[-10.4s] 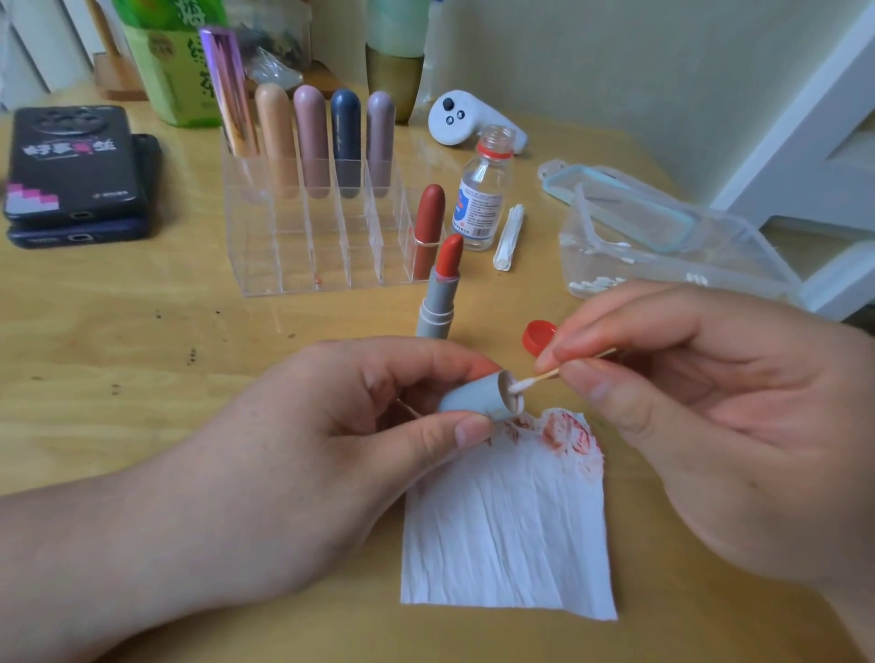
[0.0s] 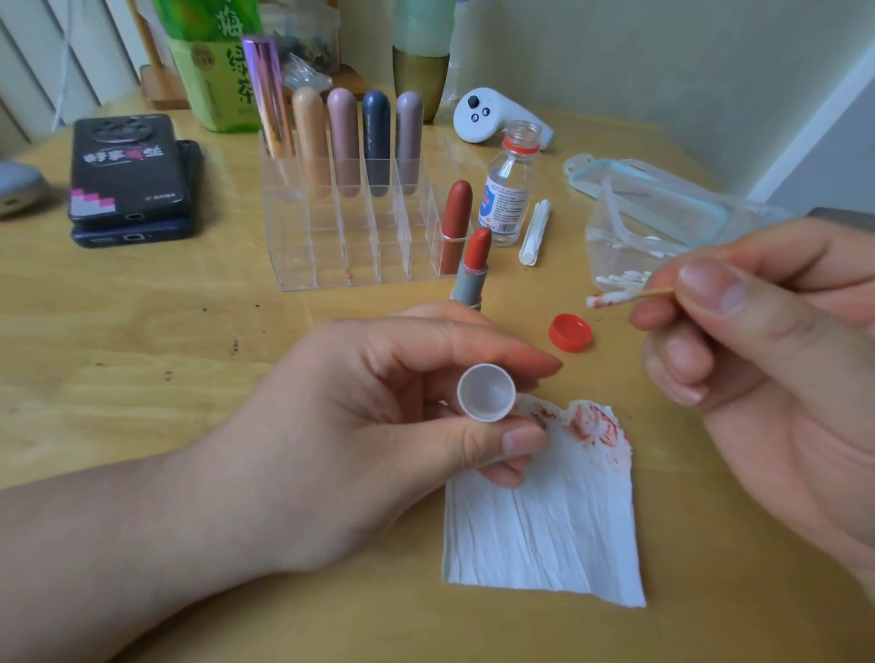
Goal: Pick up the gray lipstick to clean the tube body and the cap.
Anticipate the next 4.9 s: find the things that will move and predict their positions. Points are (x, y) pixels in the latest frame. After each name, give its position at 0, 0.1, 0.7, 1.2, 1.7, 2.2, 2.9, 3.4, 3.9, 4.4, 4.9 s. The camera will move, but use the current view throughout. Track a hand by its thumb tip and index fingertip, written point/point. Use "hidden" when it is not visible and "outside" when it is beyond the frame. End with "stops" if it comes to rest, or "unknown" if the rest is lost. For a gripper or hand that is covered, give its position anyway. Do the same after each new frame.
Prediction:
gray lipstick tube with red tip: (470, 275) (470, 275) (470, 275) (470, 275) (472, 290) (559, 216) (534, 330) (555, 343) (585, 357) (609, 348) (611, 340)
gray lipstick cap: (485, 392) (513, 396) (380, 330) (404, 344) stops
cotton swab: (633, 295) (637, 294) (640, 302) (612, 315) (613, 306) (692, 265) (563, 358) (554, 388) (581, 376) (590, 379) (594, 377)
left hand: (536, 469)/(571, 365) (549, 486)/(569, 364) (423, 350)/(402, 341) (475, 374)/(422, 323) (492, 336)/(465, 293) (602, 325)/(559, 329) (601, 465)/(582, 435) (604, 481)/(589, 444) (616, 480)/(562, 402) (583, 447)/(610, 450) (615, 466)/(619, 439)
right hand: (722, 296)/(718, 305) (709, 300)/(701, 304) (649, 320)/(677, 304) (630, 346)/(639, 314) (636, 309)/(640, 296) (752, 313)/(736, 270) (615, 384)/(597, 365) (619, 412)/(603, 414) (629, 399)/(626, 418) (633, 396)/(648, 425) (631, 402)/(631, 415)

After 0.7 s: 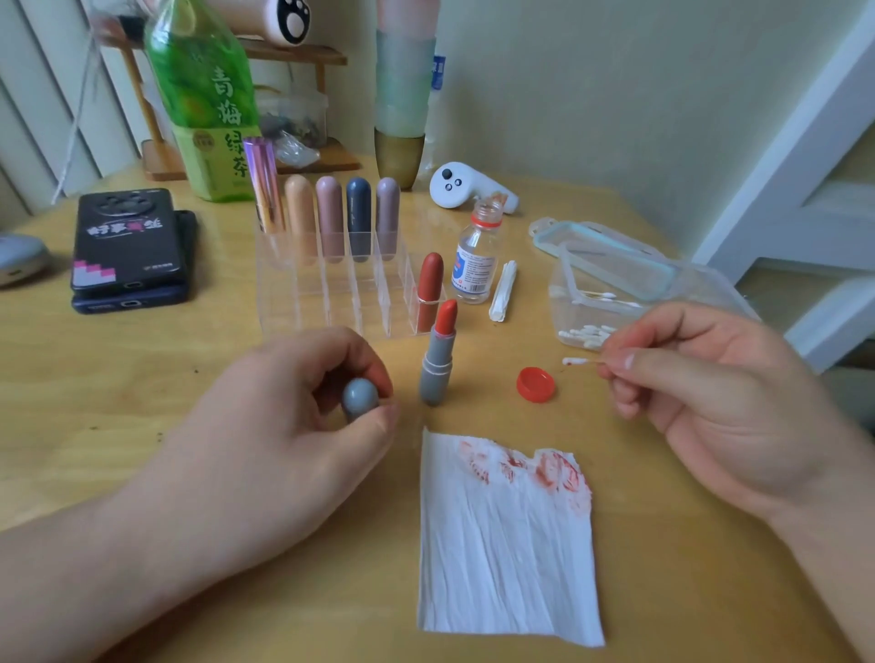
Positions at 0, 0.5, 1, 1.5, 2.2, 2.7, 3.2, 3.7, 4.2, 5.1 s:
gray lipstick tube with red tip: (439, 354) (439, 354) (439, 353) (489, 316) (479, 398) (496, 406) (520, 414) (535, 409) stops
gray lipstick cap: (360, 398) (380, 409) stops
cotton swab: (587, 361) (564, 372) (566, 364) (611, 340) (511, 420) (504, 445) (526, 434) (535, 436) (537, 435) (547, 419)
left hand: (400, 408)/(380, 400) (446, 430)/(399, 382) (462, 392)/(438, 352) (540, 392)/(511, 392) (537, 512)/(531, 485) (542, 525)/(536, 492) (555, 524)/(517, 455) (528, 496)/(554, 497) (552, 512)/(560, 488) (541, 499)/(529, 477)
right hand: (596, 376)/(616, 363) (580, 400)/(588, 371) (585, 366)/(587, 355) (658, 379)/(644, 344) (551, 441)/(539, 425) (552, 466)/(545, 466) (563, 453)/(564, 469) (567, 450)/(583, 474) (566, 455)/(568, 467) (600, 447)/(591, 452)

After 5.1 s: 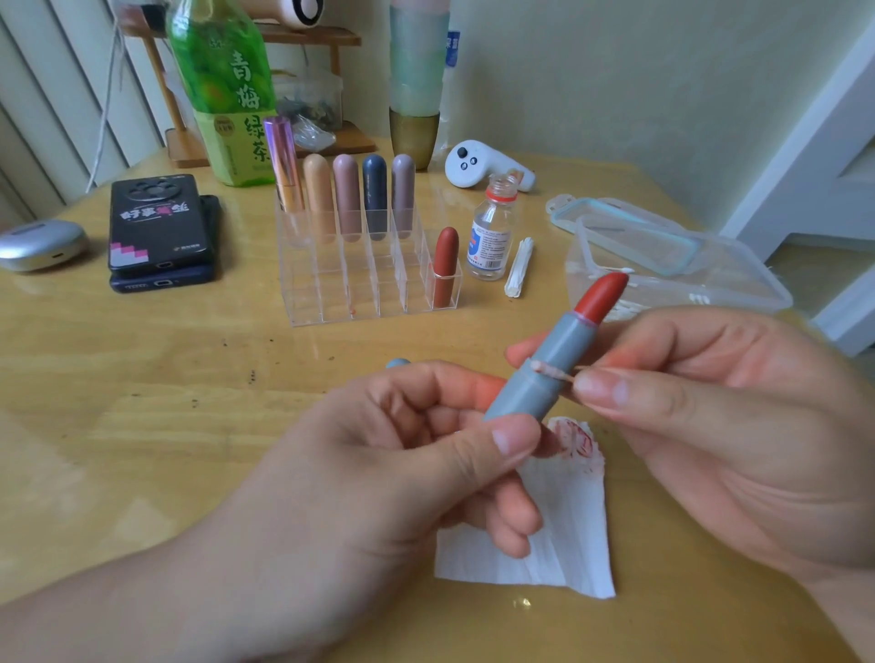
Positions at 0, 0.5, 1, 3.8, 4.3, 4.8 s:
gray lipstick tube with red tip: (550, 362) (541, 349) (537, 360) hidden (481, 299) (445, 277)
cotton swab: (556, 373) (556, 374) (556, 374) hidden (578, 340) (562, 359)
left hand: (550, 448)/(539, 431) (537, 445)/(548, 444) (540, 427)/(556, 423) unknown

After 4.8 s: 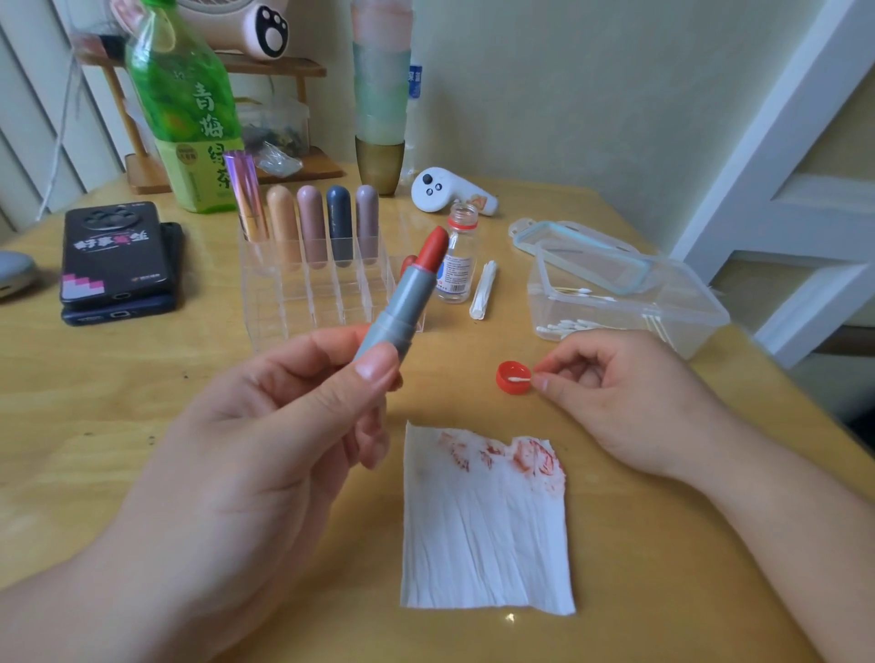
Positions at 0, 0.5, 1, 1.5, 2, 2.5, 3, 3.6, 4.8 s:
gray lipstick tube with red tip: (401, 312) (423, 349) (471, 374) (442, 347) (469, 365) (499, 412) (529, 419) (525, 446) (507, 425)
cotton swab: (524, 380) hidden hidden hidden hidden hidden (501, 384) stops
white tissue with red stains: (485, 519) (479, 531) (474, 537) (524, 448) (497, 475) (464, 502) (488, 515) (463, 550) (491, 509)
left hand: (401, 382)/(407, 368) (421, 421)/(443, 390) (449, 444)/(477, 418) (442, 440)/(443, 376) (481, 466)/(468, 415) (517, 529)/(482, 451) (510, 516)/(490, 463) (496, 529)/(469, 459) (478, 484)/(468, 429)
right hand: (531, 376)/(537, 380) (473, 471)/(457, 409) (500, 491)/(495, 383) (539, 366)/(537, 365) (548, 407)/(508, 374) (502, 498)/(544, 327) (515, 474)/(543, 269) (498, 532)/(529, 260) (523, 463)/(562, 215)

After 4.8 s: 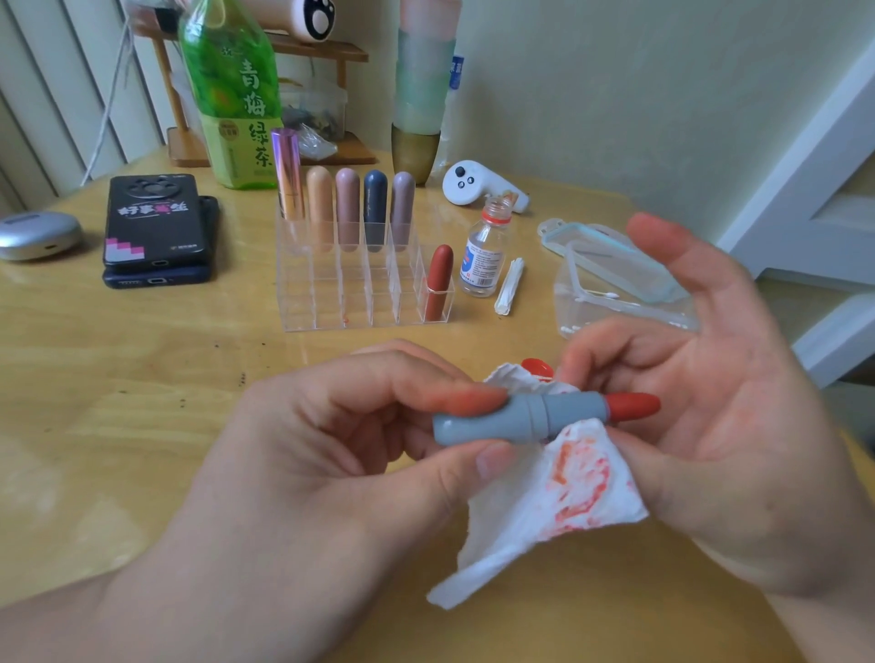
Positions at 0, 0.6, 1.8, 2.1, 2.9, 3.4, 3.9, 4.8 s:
gray lipstick tube with red tip: (543, 416) (546, 428) (503, 411) (487, 378) (400, 258) (435, 337) (430, 342) (424, 337)
gray lipstick cap: (384, 384) (384, 384) (384, 384) (384, 384) (384, 384) (384, 384) (384, 384) (467, 401)
white tissue with red stains: (547, 485) (537, 503) (521, 502) (514, 488) (567, 428) (549, 436) (547, 441) (570, 439)
left hand: (510, 470)/(502, 416) (520, 482)/(502, 425) (552, 510)/(511, 483) (534, 452)/(469, 395) (416, 296)/(406, 302) (438, 354)/(429, 354) (443, 365)/(422, 351) (493, 434)/(491, 413)
right hand: (554, 454)/(611, 211) (549, 466)/(600, 227) (545, 452)/(547, 262) (574, 508)/(524, 279) (558, 394)/(540, 377) (541, 400)/(529, 394) (543, 404)/(532, 392) (521, 424)/(524, 396)

